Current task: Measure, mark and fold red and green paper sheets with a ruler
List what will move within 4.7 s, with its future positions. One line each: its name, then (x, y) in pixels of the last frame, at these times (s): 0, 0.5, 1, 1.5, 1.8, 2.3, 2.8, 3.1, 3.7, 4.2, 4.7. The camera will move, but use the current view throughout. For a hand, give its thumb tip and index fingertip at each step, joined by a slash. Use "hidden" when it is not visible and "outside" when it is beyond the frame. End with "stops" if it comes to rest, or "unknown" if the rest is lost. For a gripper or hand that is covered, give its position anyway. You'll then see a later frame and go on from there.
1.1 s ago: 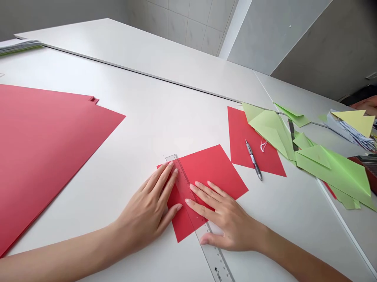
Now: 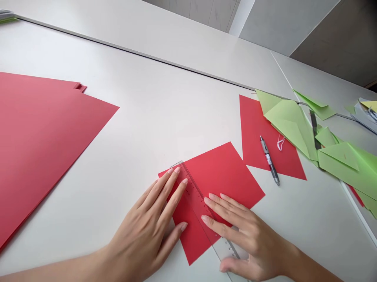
clear plastic ruler: (210, 226) (215, 226) (214, 226) (213, 225) (213, 226) (213, 226) (213, 224) (221, 227) (214, 226) stops
left hand: (184, 225)/(187, 184) (186, 226)/(188, 187) (185, 228)/(187, 188) (185, 227)/(187, 187) (184, 227)/(187, 187) (183, 226)/(187, 188) (185, 225)/(187, 187) (188, 224)/(189, 187) (191, 222)/(195, 183) (213, 226)/(194, 188) (212, 216)/(189, 188)
right hand: (219, 265)/(204, 219) (220, 248)/(207, 222) (215, 253)/(205, 221) (215, 252)/(204, 221) (214, 251)/(204, 220) (216, 249)/(204, 221) (217, 246)/(205, 220) (229, 247)/(215, 212) (239, 254)/(231, 205) (239, 261)/(230, 207) (224, 136)/(225, 136)

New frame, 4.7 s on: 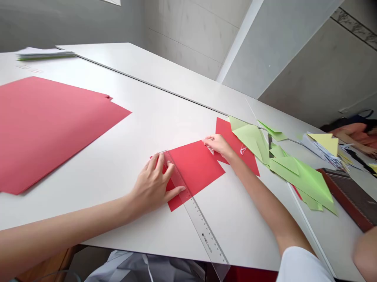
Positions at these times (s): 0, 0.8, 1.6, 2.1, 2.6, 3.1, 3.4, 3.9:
red paper sheet: (188, 170) (188, 170) (184, 175) (184, 174) (181, 177) (181, 180) (181, 179) (179, 177)
right hand: (201, 140)/(203, 141) (216, 149)/(211, 143) (193, 139)/(200, 143) (197, 146)/(193, 144) (203, 165)/(186, 161) (196, 179)/(181, 177) (194, 181)/(179, 179) (193, 182)/(178, 178)

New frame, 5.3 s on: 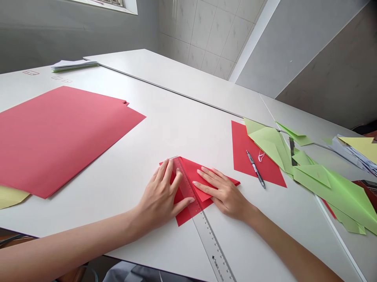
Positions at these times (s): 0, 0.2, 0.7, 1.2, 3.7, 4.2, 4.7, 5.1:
red paper sheet: (196, 186) (195, 186) (195, 186) hidden (197, 181) (198, 171) (199, 178) (199, 179)
left hand: (194, 200)/(180, 177) (195, 201)/(180, 176) (191, 198)/(188, 169) (191, 199)/(188, 169) unknown

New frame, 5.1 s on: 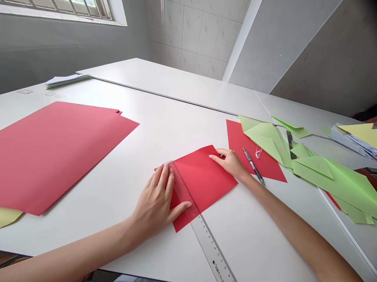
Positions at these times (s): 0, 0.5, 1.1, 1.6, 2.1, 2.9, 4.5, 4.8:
red paper sheet: (197, 182) (196, 184) (191, 191) (190, 191) (191, 191) (189, 186) stops
left hand: (191, 204)/(174, 172) (191, 205)/(174, 172) (189, 205)/(177, 171) (190, 204)/(175, 171) (190, 204)/(175, 170) (188, 199)/(188, 169) unknown
right hand: (210, 155)/(216, 162) (213, 159)/(203, 154) (211, 189)/(189, 186) (211, 189)/(190, 188) (211, 190)/(190, 188) (207, 191)/(192, 187) (232, 181)/(223, 168) (213, 195)/(204, 180)

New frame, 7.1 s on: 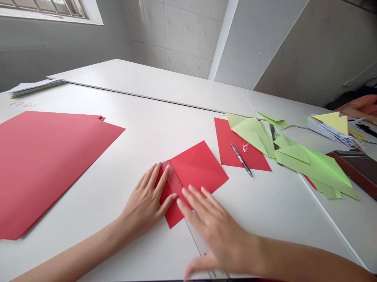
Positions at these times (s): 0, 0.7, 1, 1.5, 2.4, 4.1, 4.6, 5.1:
red paper sheet: (187, 178) (183, 178) (184, 189) (194, 175) (193, 181) (189, 174) stops
clear plastic ruler: (191, 218) (221, 209) (229, 200) (228, 199) (249, 185) (224, 198) (224, 191) (224, 196)
left hand: (173, 196)/(168, 167) (157, 176)/(168, 162) (162, 161)/(183, 164) (188, 189)/(187, 167) (179, 192)/(188, 170) (195, 177)/(202, 154) (194, 178)/(199, 155) (194, 179)/(199, 155)
right hand: (182, 259)/(180, 195) (264, 272)/(240, 235) (262, 246)/(255, 217) (252, 234)/(245, 208) (274, 234)/(267, 206) (235, 226)/(231, 207) unknown

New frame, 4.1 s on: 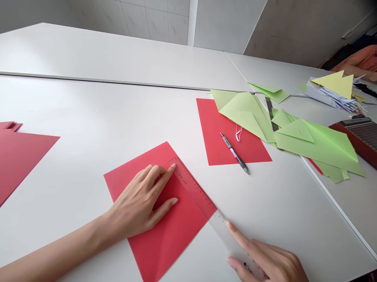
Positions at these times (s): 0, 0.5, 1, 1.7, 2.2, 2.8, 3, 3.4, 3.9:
clear plastic ruler: (216, 220) (216, 215) (216, 217) (217, 216) (217, 217) (216, 222) (217, 225) (217, 224) (223, 231)
left hand: (174, 199)/(179, 165) (174, 199)/(176, 165) (174, 199)/(177, 165) (179, 199)/(183, 163) (181, 199)/(182, 163) (177, 201)/(177, 163) (175, 200)/(184, 171) (174, 200)/(188, 176) (177, 204)/(189, 175)

